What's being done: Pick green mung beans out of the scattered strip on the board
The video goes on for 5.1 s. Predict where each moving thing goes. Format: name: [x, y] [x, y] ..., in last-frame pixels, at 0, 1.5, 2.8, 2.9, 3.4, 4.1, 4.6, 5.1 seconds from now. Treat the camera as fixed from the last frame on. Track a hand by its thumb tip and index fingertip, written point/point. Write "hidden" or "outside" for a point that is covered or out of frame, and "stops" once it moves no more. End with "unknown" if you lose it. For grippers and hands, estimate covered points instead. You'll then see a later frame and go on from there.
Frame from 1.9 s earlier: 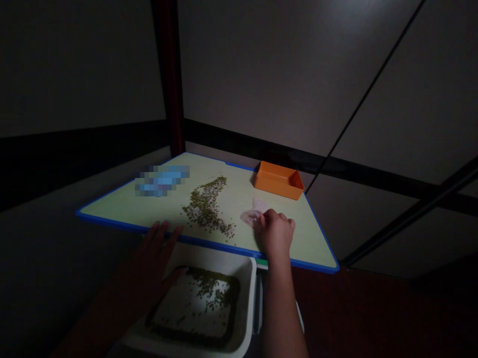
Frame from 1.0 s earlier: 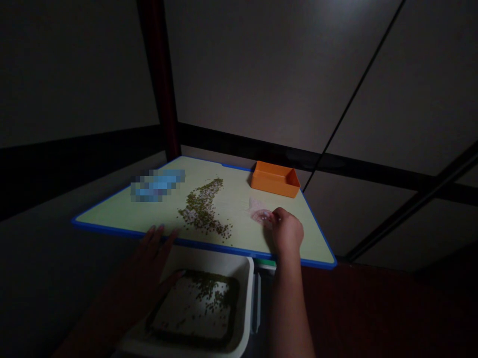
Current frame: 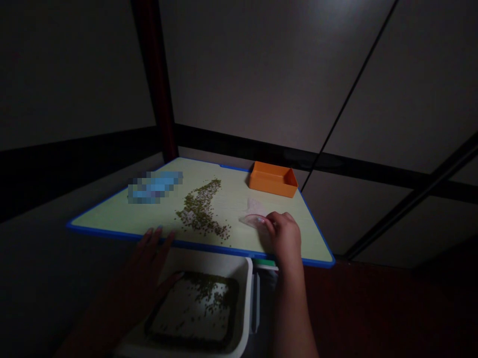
clear pink plastic protractor: [253, 221] [243, 237] [239, 238] stops
right hand: [264, 219]/[264, 224] [253, 226]/[249, 231] [248, 227]/[245, 233] stops

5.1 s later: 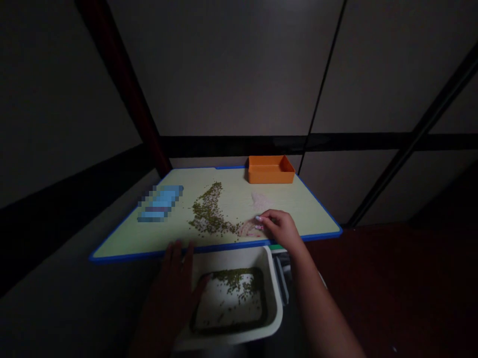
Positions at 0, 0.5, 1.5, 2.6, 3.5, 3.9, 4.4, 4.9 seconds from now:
clear pink plastic protractor: [252, 229] [257, 226] [255, 223] [248, 216] [247, 219] [251, 218] [250, 217] [256, 212]
right hand: [259, 218]/[258, 224] [259, 215]/[265, 222] [260, 214]/[266, 221] [256, 208]/[259, 215] [253, 210]/[257, 219] [256, 207]/[260, 216] [258, 208]/[261, 216] [264, 205]/[265, 213]

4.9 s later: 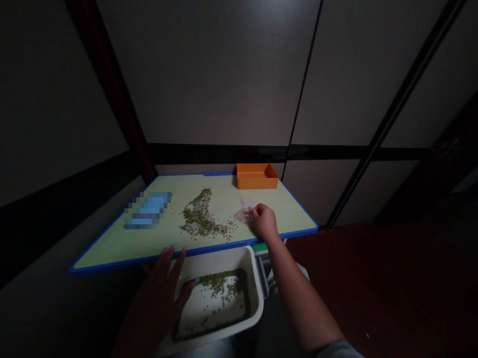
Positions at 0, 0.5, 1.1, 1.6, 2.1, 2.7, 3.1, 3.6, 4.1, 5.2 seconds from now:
clear pink plastic protractor: [244, 215] [241, 215] [237, 215] [230, 227] [231, 233] [238, 216] [233, 220] [242, 225] stops
right hand: [251, 208]/[253, 216] [248, 208]/[248, 215] [242, 208]/[244, 213] [234, 216]/[239, 222] [231, 223]/[238, 227] [245, 208]/[247, 215] [240, 211]/[243, 218] [246, 214]/[253, 221] stops

